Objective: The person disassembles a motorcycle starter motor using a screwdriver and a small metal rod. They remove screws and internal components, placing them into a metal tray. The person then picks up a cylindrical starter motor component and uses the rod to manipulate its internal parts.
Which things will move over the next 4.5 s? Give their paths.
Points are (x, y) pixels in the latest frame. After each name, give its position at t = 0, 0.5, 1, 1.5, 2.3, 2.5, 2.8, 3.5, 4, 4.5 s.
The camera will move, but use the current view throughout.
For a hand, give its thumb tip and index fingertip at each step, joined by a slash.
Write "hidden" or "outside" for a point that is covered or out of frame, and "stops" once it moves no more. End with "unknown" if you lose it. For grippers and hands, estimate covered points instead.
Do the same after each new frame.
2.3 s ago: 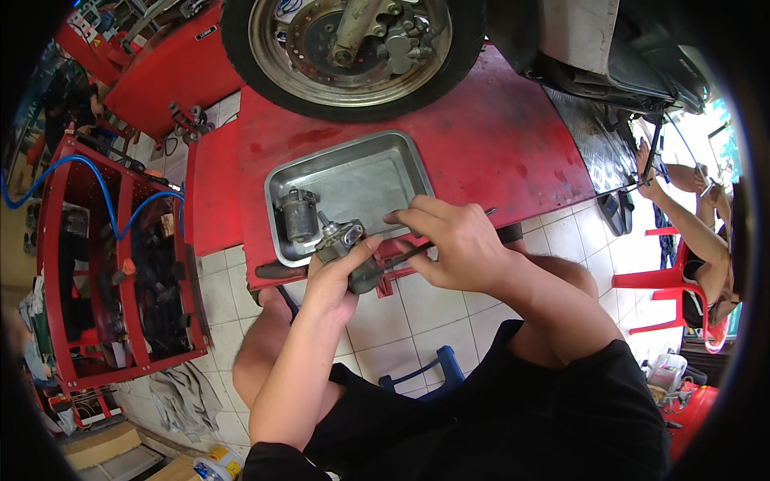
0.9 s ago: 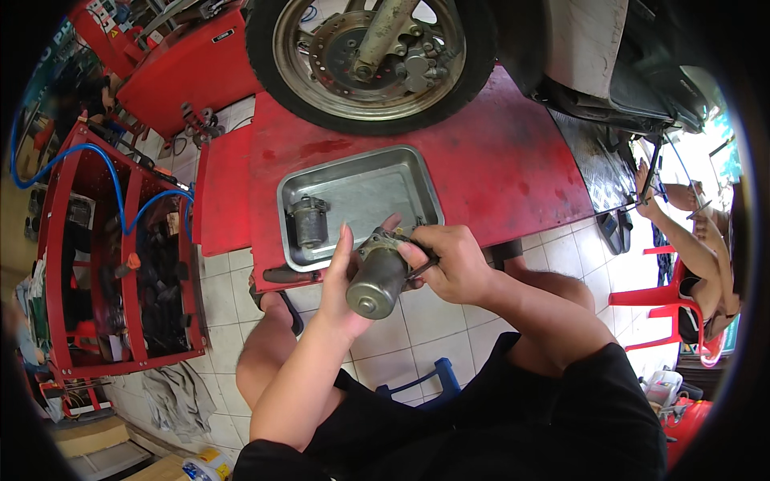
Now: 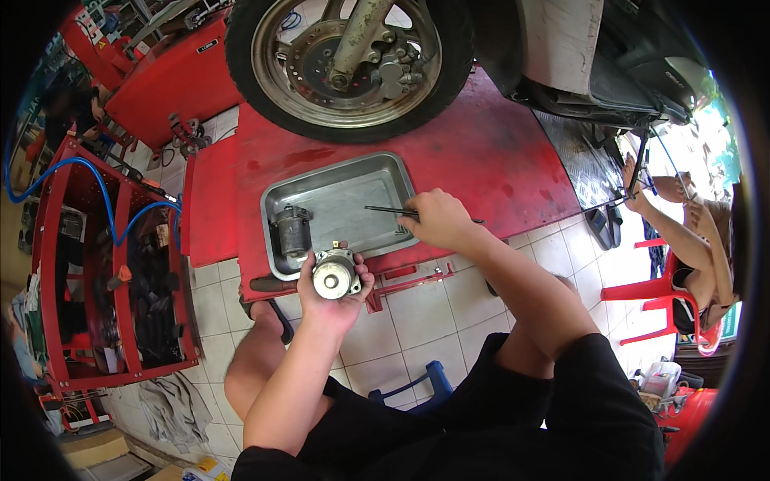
grey cylindrical starter motor: (334, 275) (355, 293) (352, 288) (357, 289) (373, 296) stops
thin black screwdriver rod: (421, 214) (406, 222) (383, 201) (405, 243) (394, 274) (394, 284) (396, 274) (391, 278) stops
left hand: (312, 253)/(343, 244) (330, 262)/(364, 252) (325, 257)/(363, 247) (326, 257)/(367, 252) (326, 248)/(384, 259) (331, 248)/(392, 267) stops
right hand: (405, 220)/(411, 217) (400, 233)/(402, 223) (392, 218)/(388, 209) (396, 271)/(380, 251) (406, 287)/(390, 265) (409, 289)/(397, 270) stops

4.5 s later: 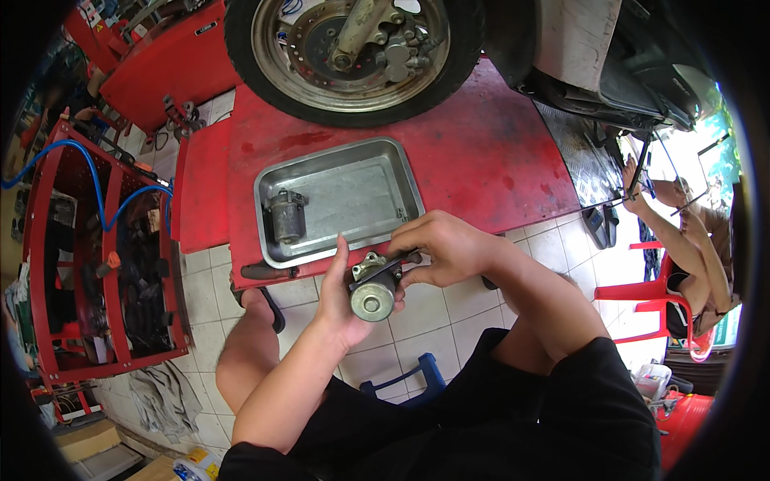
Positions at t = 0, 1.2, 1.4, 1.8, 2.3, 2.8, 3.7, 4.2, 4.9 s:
grey cylindrical starter motor: (372, 290) (373, 290) (373, 291) (367, 280) (359, 282) (358, 279) (366, 280) (339, 285) (344, 281)
thin black screwdriver rod: (385, 268) (387, 268) (388, 268) (425, 224) (450, 242) (443, 274) (428, 268) (358, 231) (378, 219)
left hand: (333, 235)/(394, 261) (335, 236)/(395, 259) (337, 237)/(396, 259) (327, 233)/(383, 251) (320, 234)/(374, 246) (330, 245)/(366, 243) (340, 254)/(368, 251) (325, 259)/(352, 251) (343, 253)/(364, 253)
right hand: (410, 282)/(392, 257) (412, 283)/(394, 261) (413, 283)/(394, 261) (423, 238)/(417, 220) (451, 245)/(437, 240) (459, 267)/(438, 277) (399, 285)/(395, 259) (374, 268)/(367, 237) (393, 254)/(389, 222)

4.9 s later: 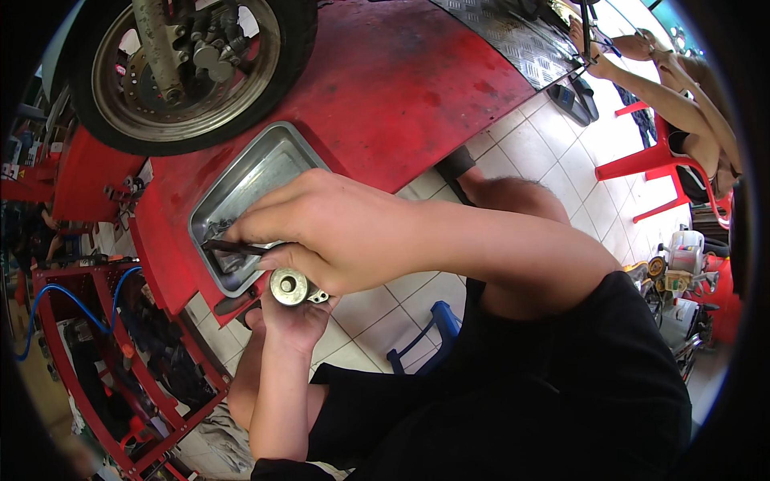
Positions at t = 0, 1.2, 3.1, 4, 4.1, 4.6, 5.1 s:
grey cylindrical starter motor: (292, 286) (294, 290) (301, 297) (298, 300) (301, 299) (361, 281) (365, 273)
thin black screwdriver rod: (237, 248) (236, 276) (245, 290) (250, 289) (267, 284) (345, 170) (345, 171)
left hand: (280, 260)/(300, 250) (280, 264)/(300, 251) (279, 266)/(304, 255) (274, 269)/(303, 254) (279, 269)/(308, 254) (323, 266)/(356, 256) (329, 253)/(357, 246)
right hand: (272, 272)/(249, 243) (286, 291)/(261, 262) (295, 290)/(270, 280) (293, 291)/(271, 278) (290, 286)/(271, 275) (330, 182)/(332, 173) (339, 188)/(338, 181)

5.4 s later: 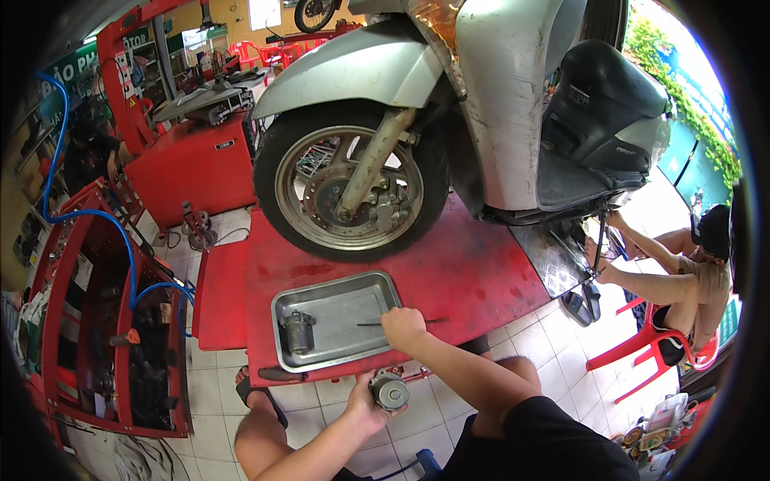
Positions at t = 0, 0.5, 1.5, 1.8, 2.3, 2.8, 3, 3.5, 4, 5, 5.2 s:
grey cylindrical starter motor: (389, 391) (372, 374) (391, 389) (386, 389) (385, 388) (399, 387) (398, 393) (394, 392) stops
thin black screwdriver rod: (401, 322) (397, 326) (375, 366) (371, 367) (371, 374) (382, 353) (425, 344) (424, 382) (427, 385) (413, 366) (417, 378)
left hand: (371, 372)/(390, 373) (339, 353)/(365, 352) (363, 366)/(382, 361) (361, 369)/(380, 365) (362, 367)/(378, 363) (364, 363)/(385, 363) (367, 366)/(393, 367) stops
right hand: (390, 329)/(391, 326) (397, 335)/(400, 331) (386, 378)/(390, 369) (381, 382)/(383, 368) (380, 384)/(388, 372) (393, 363)/(389, 355) (415, 351)/(405, 343) (438, 395)/(418, 386) (427, 387)/(407, 384) (391, 383)/(390, 365) (405, 385)/(393, 370)

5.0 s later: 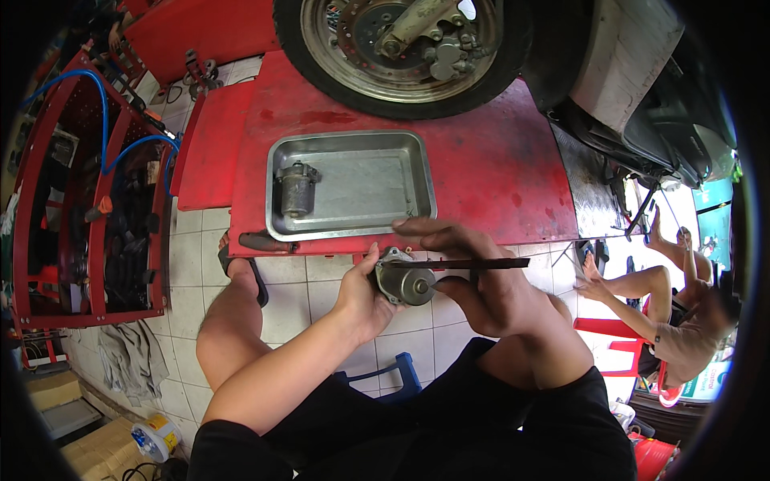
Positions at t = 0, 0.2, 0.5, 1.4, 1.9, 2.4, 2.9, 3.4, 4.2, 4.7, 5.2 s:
thin black screwdriver rod: (457, 265) (455, 282) (446, 257) (445, 265) (450, 265) (443, 269) (439, 262) (438, 282) (437, 279) (455, 314) (464, 298)
left hand: (370, 246)/(403, 249) (375, 248)/(407, 250) (372, 249)/(405, 251) (369, 256)/(399, 255) (374, 255)/(404, 255) (374, 257)/(405, 259) (374, 258)/(405, 258) (373, 258)/(404, 259) (376, 256)/(406, 260) (377, 257)/(403, 267) (365, 249)/(388, 256)
right hand: (419, 282)/(427, 256) (433, 286)/(427, 264) (427, 268)/(419, 247) (428, 282)/(424, 248) (434, 276)/(419, 255) (419, 272)/(409, 255) (414, 276)/(409, 252) (420, 287)/(408, 268) (417, 287)/(412, 267) (427, 309)/(406, 295) (421, 286)/(411, 285)

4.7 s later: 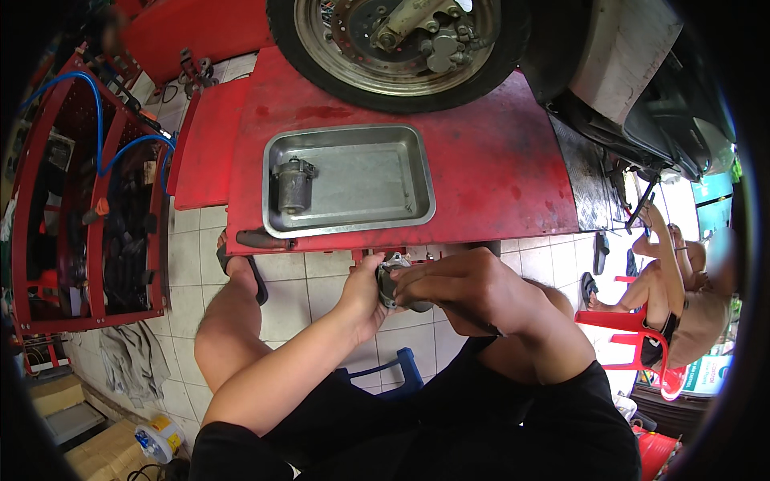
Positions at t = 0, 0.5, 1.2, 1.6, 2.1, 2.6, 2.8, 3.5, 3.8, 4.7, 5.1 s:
grey cylindrical starter motor: (395, 283) (393, 276) (393, 271) (397, 268) (354, 221) (346, 215) (344, 210) (328, 197) (340, 205) (352, 215) (352, 218)
thin black screwdriver rod: (457, 310) (467, 294) (472, 300) (451, 265) (429, 196) (428, 198) (424, 187) (416, 161) (390, 210) (385, 228) (385, 230)
left hand: (378, 252)/(403, 262) (365, 245)/(389, 252) (366, 240)/(395, 248) (363, 234)/(395, 240) (328, 200)/(369, 193) (314, 196)/(358, 184) (315, 189)/(356, 182) (297, 189)/(329, 172) (305, 198)/(333, 178) (310, 207)/(339, 188) (315, 209)/(346, 191)
right hand: (429, 305)/(408, 291) (423, 282)/(413, 280) (431, 290)/(419, 285) (429, 262)/(425, 249) (416, 201)/(420, 196) (421, 210)/(419, 198) (413, 207)/(420, 195) (401, 194)/(408, 183) (365, 245)/(377, 222) (356, 247)/(374, 230) (356, 252)/(373, 231)

